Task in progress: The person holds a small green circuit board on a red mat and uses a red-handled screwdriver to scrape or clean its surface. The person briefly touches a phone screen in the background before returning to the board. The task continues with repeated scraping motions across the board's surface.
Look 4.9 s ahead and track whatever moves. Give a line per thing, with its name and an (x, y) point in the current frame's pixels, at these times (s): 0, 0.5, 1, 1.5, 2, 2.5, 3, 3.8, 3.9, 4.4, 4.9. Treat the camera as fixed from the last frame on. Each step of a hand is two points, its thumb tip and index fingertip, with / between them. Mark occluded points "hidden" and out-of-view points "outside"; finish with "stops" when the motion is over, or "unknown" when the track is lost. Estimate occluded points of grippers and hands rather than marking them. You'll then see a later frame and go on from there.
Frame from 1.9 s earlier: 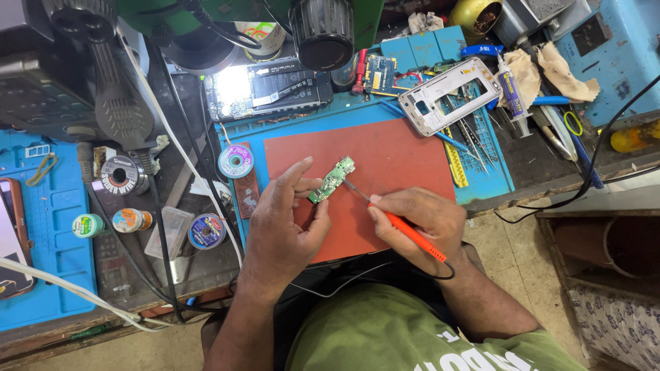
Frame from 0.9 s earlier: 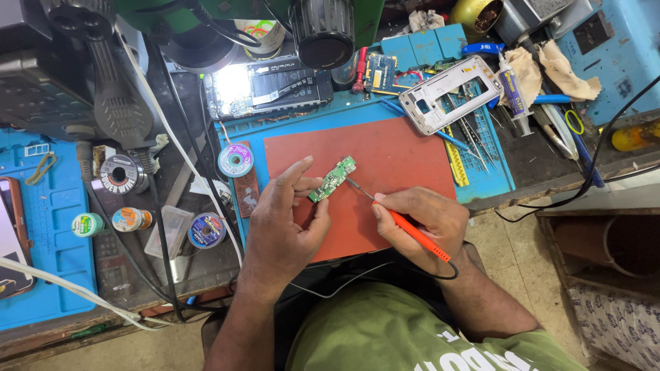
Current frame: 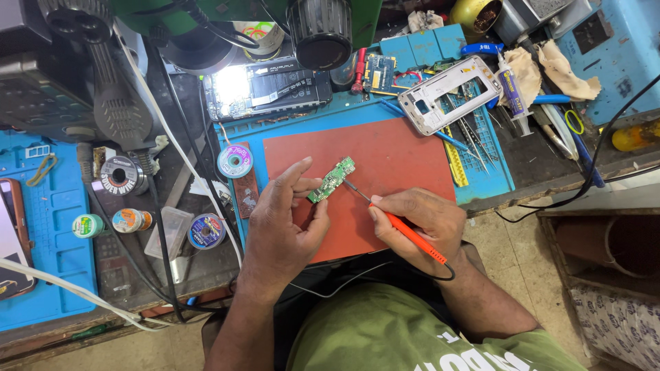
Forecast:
red-handled soldering iron: (402, 227) (402, 228) (401, 229) (399, 229) (399, 229) (402, 225) (392, 233) stops
right hand: (373, 211)/(377, 200) (372, 211)/(376, 200) (372, 212)/(375, 202) (371, 212)/(374, 202) (371, 213)/(374, 202) (372, 210)/(376, 198) (365, 222)/(368, 210) stops

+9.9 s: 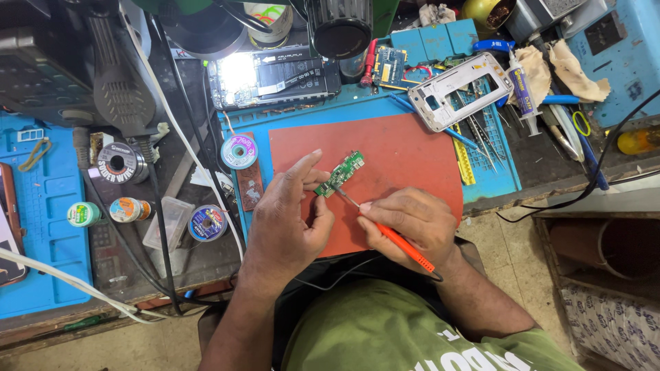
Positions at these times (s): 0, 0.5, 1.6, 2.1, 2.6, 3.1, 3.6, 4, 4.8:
red-handled soldering iron: (389, 233) (392, 232) (389, 234) (411, 225) (410, 210) (393, 228) (385, 229) (388, 227) (390, 222)
right hand: (365, 217)/(368, 207) (364, 218)/(368, 209) (364, 220)/(368, 210) (382, 210)/(388, 196) (379, 193)/(379, 178) (368, 217)/(366, 202) (361, 216)/(361, 201) stops

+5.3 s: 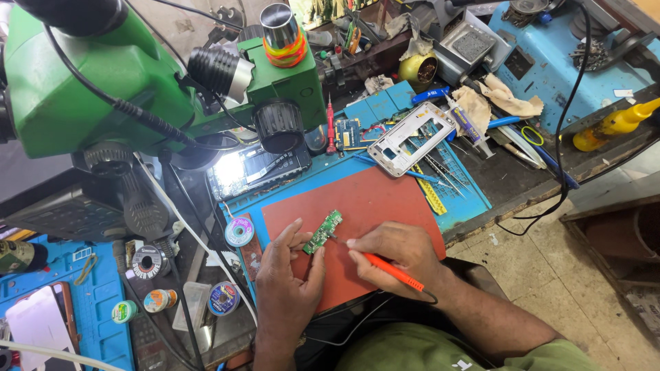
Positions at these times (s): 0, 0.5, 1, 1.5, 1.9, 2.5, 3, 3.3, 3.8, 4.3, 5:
small green circuit board: (323, 233) (326, 231) (329, 230) (330, 230) (330, 230) (331, 230) (331, 231) (330, 232) (331, 231) (333, 227) (334, 224)
left hand: (321, 252)/(298, 220) (323, 251)/(300, 219) (327, 250)/(303, 216) (328, 250)/(305, 216) (328, 250)/(305, 216) (329, 250)/(306, 216) (329, 250)/(306, 216) (329, 251)/(305, 217) (329, 250)/(305, 217) (325, 250)/(307, 217) (328, 247)/(319, 224)
right hand: (355, 260)/(351, 246) (357, 258)/(356, 246) (360, 255)/(360, 244) (364, 254)/(362, 244) (363, 255)/(363, 245) (365, 259)/(363, 248) (365, 263)/(362, 249) (366, 264)/(362, 253) (366, 262)/(363, 250) (366, 261)/(364, 249) (367, 255)/(367, 243)

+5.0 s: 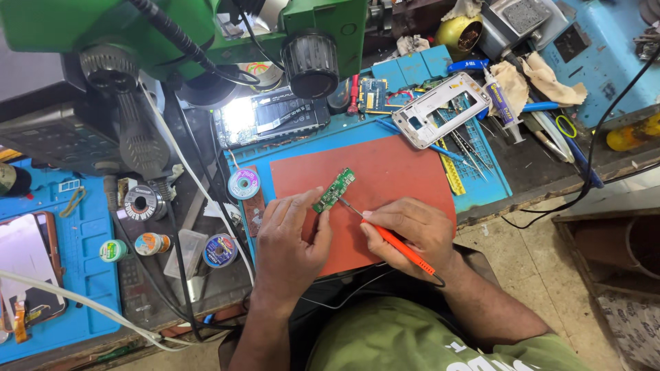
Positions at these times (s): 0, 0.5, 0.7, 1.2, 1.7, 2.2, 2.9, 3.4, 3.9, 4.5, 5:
left hand: (325, 215)/(319, 189) (327, 216)/(318, 187) (326, 215)/(317, 187) (327, 215)/(318, 188) (327, 215)/(319, 187) (325, 216)/(318, 196) (324, 217)/(316, 215) stops

